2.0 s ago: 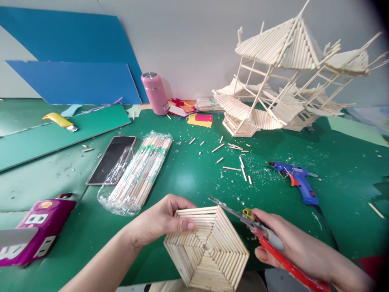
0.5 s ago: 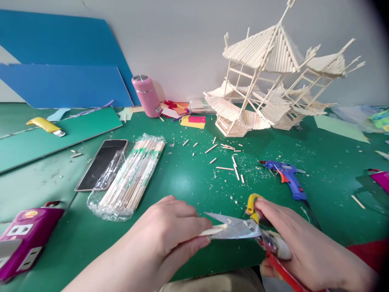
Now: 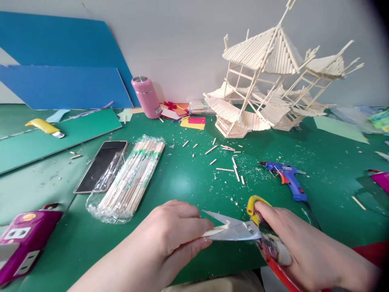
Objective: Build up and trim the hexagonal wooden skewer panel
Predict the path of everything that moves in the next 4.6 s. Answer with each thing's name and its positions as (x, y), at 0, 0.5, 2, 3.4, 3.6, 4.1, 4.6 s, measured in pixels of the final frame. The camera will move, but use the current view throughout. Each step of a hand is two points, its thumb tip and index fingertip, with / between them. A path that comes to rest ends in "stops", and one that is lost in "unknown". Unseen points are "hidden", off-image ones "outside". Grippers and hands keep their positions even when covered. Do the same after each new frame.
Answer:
hexagonal wooden skewer panel: (210, 233) (208, 229) (196, 246) (193, 253) (192, 239) (193, 235) (194, 233)
scissors with red and yellow handles: (258, 235) (254, 229) (253, 224) (255, 228) (255, 214) (250, 209) (250, 210)
left hand: (211, 237)/(227, 234) (210, 237)/(220, 241) (204, 231)/(191, 246) (205, 238)/(200, 247) (203, 218)/(203, 227) (203, 206)/(199, 223) (204, 205)/(196, 224)
right hand: (265, 248)/(254, 229) (258, 248)/(255, 229) (256, 255)/(253, 231) (251, 243)/(259, 232) (249, 230)/(258, 218) (245, 219)/(251, 202) (244, 220)/(252, 206)

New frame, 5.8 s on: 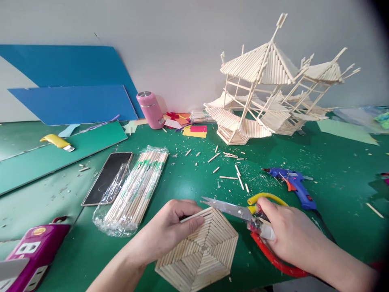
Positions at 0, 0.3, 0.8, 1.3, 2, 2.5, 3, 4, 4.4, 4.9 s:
hexagonal wooden skewer panel: (200, 249) (200, 249) (201, 250) (200, 252) (199, 254) (195, 266) (198, 277) (197, 252) (201, 234) (201, 221)
scissors with red and yellow handles: (255, 219) (257, 218) (256, 222) (257, 222) (256, 218) (267, 230) (272, 239) (241, 201) (240, 191) (246, 189)
left hand: (209, 219)/(206, 237) (207, 217)/(202, 235) (209, 219)/(204, 237) (207, 220)/(205, 236) (204, 217)/(205, 229) (208, 238)/(202, 251) (211, 248)/(206, 262) (205, 218)/(204, 223) (196, 190)/(200, 184) (173, 212)/(183, 205)
right hand: (258, 223)/(259, 218) (251, 230)/(259, 214) (250, 232)/(258, 217) (254, 227)/(261, 221) (253, 236)/(259, 219) (268, 245)/(266, 223) (272, 250)/(276, 232) (231, 225)/(234, 217) (226, 208)/(229, 198) (230, 200)/(231, 194)

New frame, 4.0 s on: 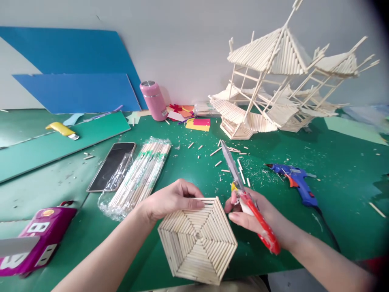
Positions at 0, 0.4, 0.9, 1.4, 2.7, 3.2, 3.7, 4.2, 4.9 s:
hexagonal wooden skewer panel: (198, 238) (201, 222) (201, 210) (197, 219) (198, 206) (198, 204) (199, 203) (198, 201) (195, 187)
scissors with red and yellow handles: (242, 193) (241, 184) (248, 182) hidden (260, 187) (258, 189) (260, 193) (254, 186) (251, 181)
left hand: (206, 207)/(205, 212) (197, 180)/(201, 175) (175, 200)/(184, 195) (180, 209)/(190, 202) (182, 196)/(186, 192) (180, 194)/(184, 192) (182, 192)/(187, 190) (185, 219)/(184, 194) (202, 214)/(218, 199)
right hand: (232, 215)/(235, 208) (227, 199)/(229, 190) (231, 191)/(232, 186) unknown

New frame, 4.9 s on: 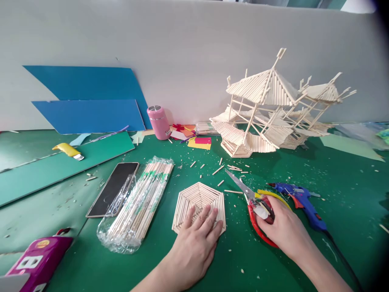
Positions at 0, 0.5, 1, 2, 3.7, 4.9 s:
hexagonal wooden skewer panel: (199, 209) (198, 203) (196, 206) (212, 226) hidden hidden
scissors with red and yellow handles: (257, 203) (254, 205) (233, 203) (164, 206) hidden hidden
small wooden skewer offcuts: (228, 172) (228, 172) (228, 172) (228, 172) (228, 172) (236, 167)
left hand: (208, 242)/(224, 224) (199, 214)/(193, 192) (181, 197)/(174, 185) (189, 217)/(192, 208) unknown
right hand: (259, 212)/(260, 201) (248, 215)/(246, 201) (227, 214)/(226, 202) (188, 226)/(175, 213) (172, 221)/(164, 194) (193, 166)/(207, 154)

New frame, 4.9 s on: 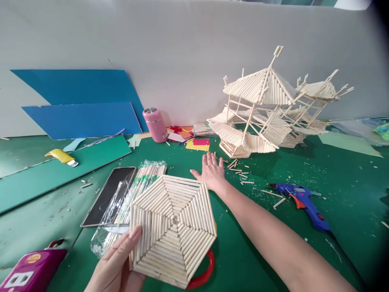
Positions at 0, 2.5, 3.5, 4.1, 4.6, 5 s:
scissors with red and yellow handles: hidden (159, 211) (250, 201) (245, 199) stops
small wooden skewer offcuts: (236, 169) (250, 175) stops
right hand: (192, 169)/(206, 155) (258, 219)/(252, 204) (259, 214)/(258, 199) (276, 216)/(265, 190) (269, 242)/(263, 200) (225, 207)/(218, 190)

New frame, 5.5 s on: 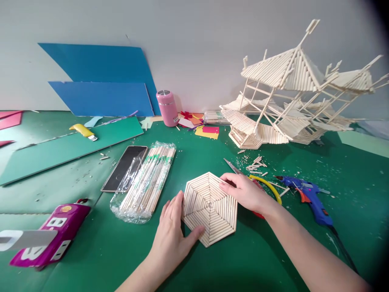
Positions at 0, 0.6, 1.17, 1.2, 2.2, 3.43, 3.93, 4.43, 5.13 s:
left hand: (196, 221)/(183, 191) (185, 225)/(202, 220) (195, 252)/(206, 245) (193, 248)/(204, 241) (211, 207)/(214, 196) (213, 212)/(215, 204) (212, 212)/(216, 206) (217, 222)/(223, 212) (214, 217)/(218, 214)
right hand: (221, 183)/(220, 190) (240, 204)/(230, 207) (246, 204)/(233, 198) (248, 202)/(237, 196) (281, 191)/(279, 177) (273, 204)/(271, 193) (282, 208)/(276, 196) (287, 207)/(280, 196) (264, 160)/(258, 160)

